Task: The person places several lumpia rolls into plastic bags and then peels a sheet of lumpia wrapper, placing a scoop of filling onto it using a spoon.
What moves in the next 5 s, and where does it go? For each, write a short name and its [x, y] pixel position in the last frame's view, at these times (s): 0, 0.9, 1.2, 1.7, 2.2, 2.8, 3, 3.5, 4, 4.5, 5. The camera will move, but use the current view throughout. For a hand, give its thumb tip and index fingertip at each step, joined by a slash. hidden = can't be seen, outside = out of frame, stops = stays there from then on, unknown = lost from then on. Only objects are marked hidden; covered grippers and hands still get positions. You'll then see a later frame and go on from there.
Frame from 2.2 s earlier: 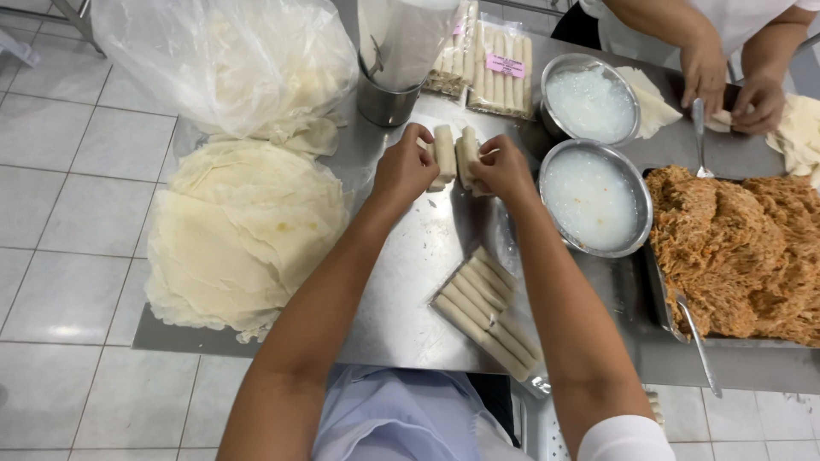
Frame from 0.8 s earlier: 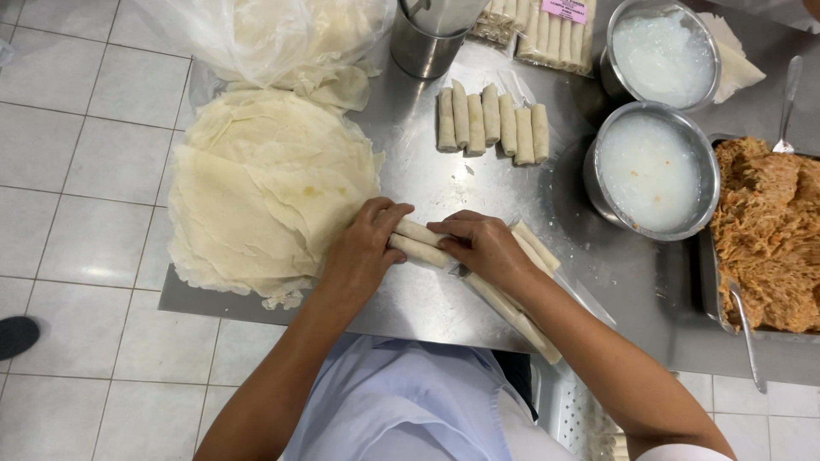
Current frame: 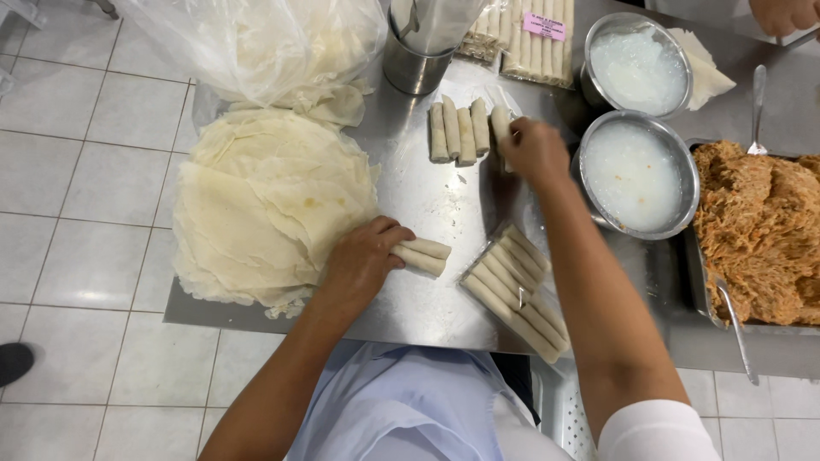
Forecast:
lumpia roll: [418, 260] [419, 258] [447, 275] [618, 371] [556, 315] [538, 310] [530, 306] [538, 307] stops
lumpia roll: [424, 247] [421, 244] [462, 263] [647, 361] [587, 305] [576, 296] [567, 291] [555, 281] stops
lumpia roll: [504, 136] [422, 236] [455, 254] [630, 355] [566, 296] [544, 288] [537, 283] [525, 272] stops
clear plastic bag of lumpia rolls: [518, 296] [518, 296] [518, 296] [531, 292] [509, 305] [516, 306] [514, 303] [509, 302] [582, 313] [593, 281] [496, 271]
left hand: [400, 264]/[413, 242] [409, 267]/[424, 230] [437, 285]/[454, 245] [460, 292]/[477, 248] [450, 334]/[484, 301] [522, 371]/[554, 374] [525, 371]/[554, 374] [522, 365]/[540, 303] [539, 314]/[544, 274] [526, 295]/[544, 278] [462, 310]/[456, 256]
right hand: [502, 147]/[513, 134] [427, 275]/[429, 231] [454, 286]/[461, 233] [615, 391]/[653, 341] [558, 334]/[579, 287] [594, 334]/[602, 290] [579, 329]/[589, 284] [603, 333]/[592, 301] [641, 344]/[645, 340] [655, 280]/[662, 279] [581, 327]/[576, 299]

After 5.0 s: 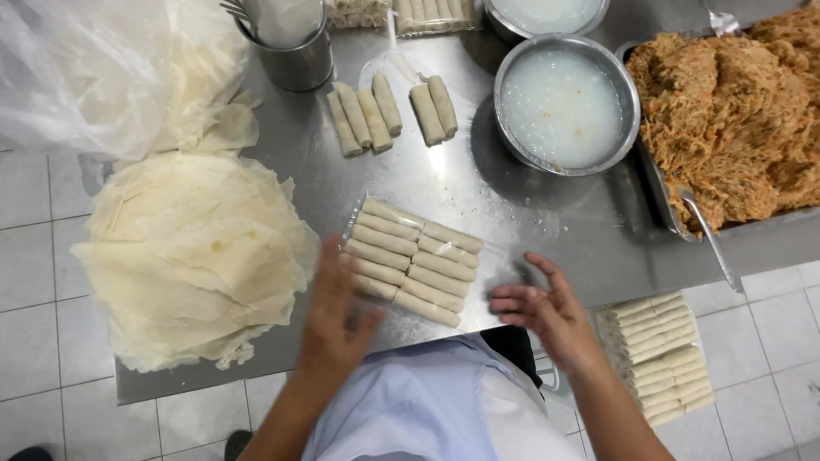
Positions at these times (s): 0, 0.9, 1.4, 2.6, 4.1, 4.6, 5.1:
clear plastic bag of lumpia rolls: [414, 261] [395, 251] [386, 254] [384, 255] [490, 287] outside [723, 346]
left hand: [391, 310]/[361, 261] [318, 248]/[334, 225] [315, 245]/[331, 223] [314, 245]/[328, 224] [441, 272]/[397, 267] [818, 451]/outside [521, 338]/[540, 322]
right hand: [531, 285]/[527, 254] [432, 286]/[409, 258] [412, 282]/[392, 246] [422, 294]/[407, 253] [557, 266]/[564, 266] [781, 448]/[777, 425] [727, 354]/[730, 355]

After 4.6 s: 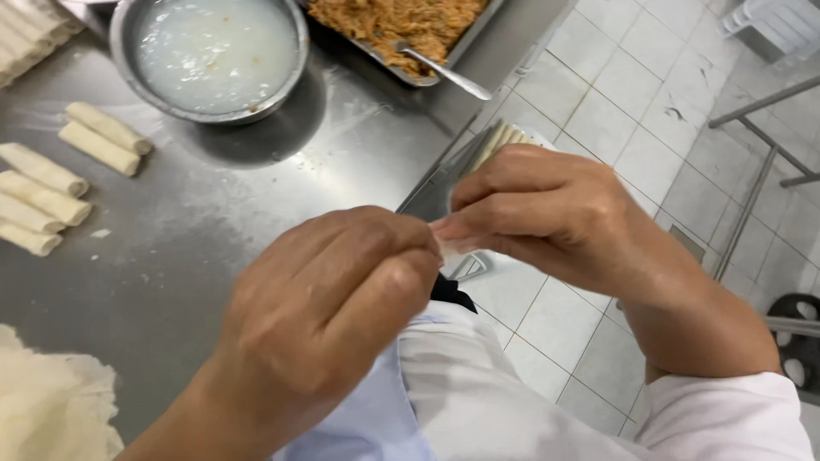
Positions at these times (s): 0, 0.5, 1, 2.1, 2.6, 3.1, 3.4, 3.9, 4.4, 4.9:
clear plastic bag of lumpia rolls: [451, 251] [516, 156] [518, 170] hidden hidden hidden hidden hidden hidden hidden
thin lumpia wrapper sheet: outside outside outside outside outside [63, 293] [33, 222] outside [46, 362] [52, 267]
left hand: [411, 242]/[417, 269] [282, 306]/[287, 279] [219, 366]/[223, 335] outside outside outside outside outside outside outside
right hand: [451, 245]/[439, 226] [534, 156]/[537, 154] [485, 198]/[489, 177] [120, 441]/[75, 437] outside outside outside outside [39, 386]/[11, 368] outside

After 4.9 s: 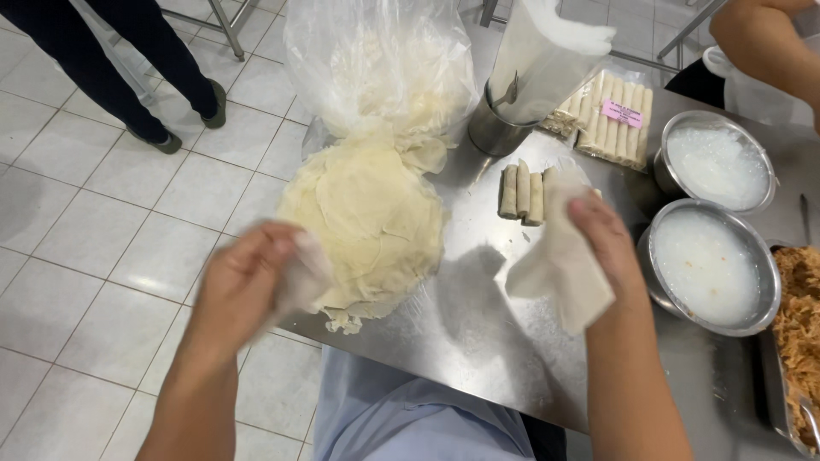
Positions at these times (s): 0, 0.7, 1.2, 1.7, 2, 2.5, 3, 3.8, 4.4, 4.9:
thin lumpia wrapper sheet: [561, 254] [520, 355] [591, 281] [527, 314] [524, 312] [548, 373] [565, 324] [555, 282] [519, 303] [519, 303]
thin lumpia wrapper sheet: [297, 273] [324, 232] stops
metal spoon: [811, 423] [811, 423] [811, 423] [811, 423] [811, 423] [811, 423] [811, 423] [811, 423] [811, 423] outside
left hand: [292, 250]/[312, 244] [489, 345]/[516, 327] [528, 273]/[548, 273] [508, 384]/[521, 372] [523, 370]/[526, 367] [540, 366]/[541, 370] [552, 315]/[545, 279] [542, 307]/[561, 308] [522, 411]/[551, 372] [516, 390]/[535, 389]
right hand: [556, 205]/[559, 180] [572, 376]/[564, 352] [634, 323]/[644, 315] [640, 388]/[641, 370] [561, 373]/[568, 345] [607, 390]/[600, 387] [589, 342]/[606, 295] [621, 318]/[622, 316] outside outside

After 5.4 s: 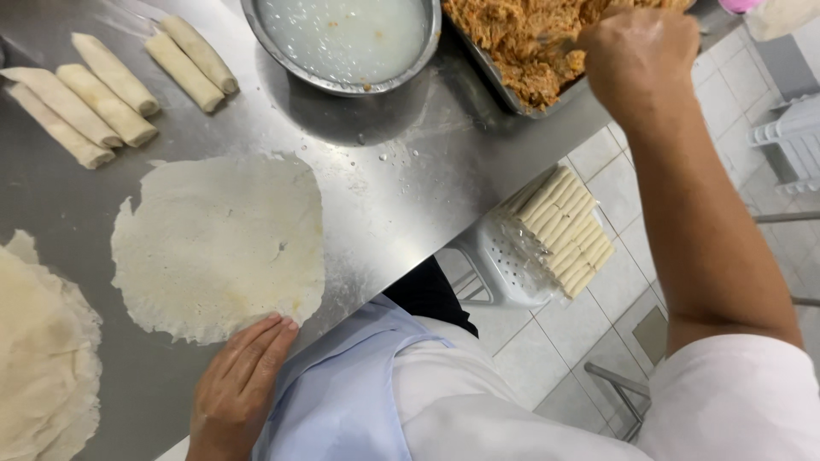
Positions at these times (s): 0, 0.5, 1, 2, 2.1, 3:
thin lumpia wrapper sheet: [220, 247] [220, 247] [220, 247] [220, 247] [220, 247] [210, 215]
metal spoon: [574, 44] [569, 47] [264, 243] [205, 290] [195, 286] [524, 98]
left hand: [283, 344]/[295, 327] [279, 342]/[295, 326] [266, 346]/[277, 335] [257, 351]/[267, 333] [259, 352]/[268, 335] [209, 245]/[202, 229]
right hand: [599, 53]/[594, 51] [590, 33]/[571, 39] [343, 217]/[311, 217] [276, 264]/[266, 260] [278, 248]/[257, 260] [238, 266]/[239, 255]

